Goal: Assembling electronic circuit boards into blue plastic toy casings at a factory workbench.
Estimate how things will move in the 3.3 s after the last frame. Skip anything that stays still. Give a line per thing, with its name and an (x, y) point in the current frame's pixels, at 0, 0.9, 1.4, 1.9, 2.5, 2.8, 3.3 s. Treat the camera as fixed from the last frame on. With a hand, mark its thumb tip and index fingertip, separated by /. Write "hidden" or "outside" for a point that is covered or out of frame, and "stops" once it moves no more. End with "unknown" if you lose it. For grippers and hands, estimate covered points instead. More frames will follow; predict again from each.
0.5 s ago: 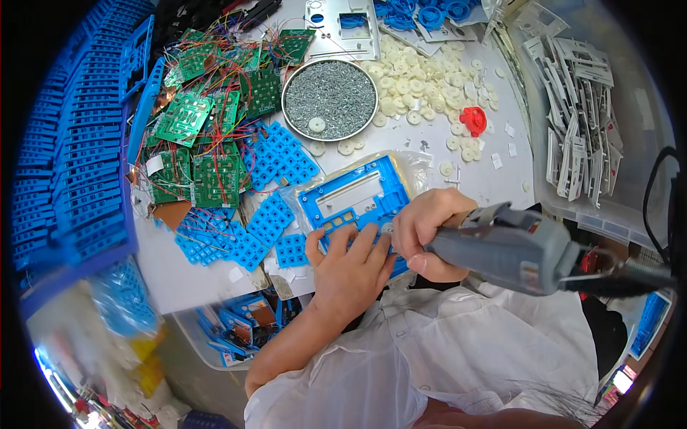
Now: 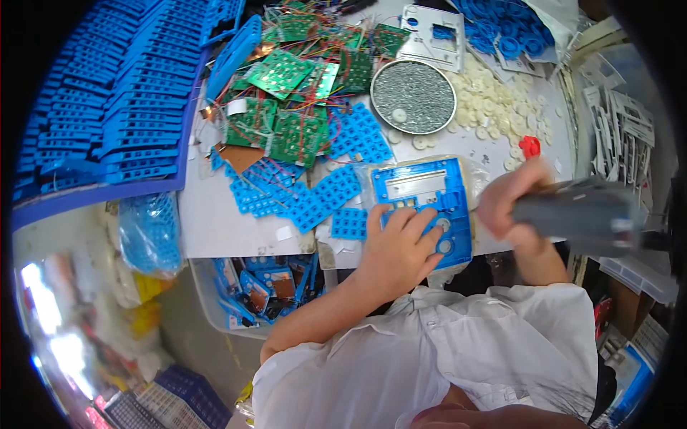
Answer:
grey electric screwdriver: (574, 216) (605, 82) stops
blue rubber keypad: (307, 211) (304, 214) (408, 230) (399, 225) (404, 218) stops
green circuit board with wires: (279, 73) (279, 73) (279, 73) (279, 73) (279, 73) (279, 73) (249, 143)
left hand: (430, 251)/(431, 231) (293, 230)/(297, 222) (366, 258)/(370, 239) (381, 256)/(394, 245) (383, 255)/(396, 244) (331, 201)/(320, 181) (232, 163)/(230, 152)
right hand: (505, 240)/(515, 187) (457, 214)/(445, 189) (411, 227)/(390, 210) (401, 225)/(389, 211) (440, 278)/(425, 241) (445, 272)/(431, 236) (437, 254)/(429, 229)

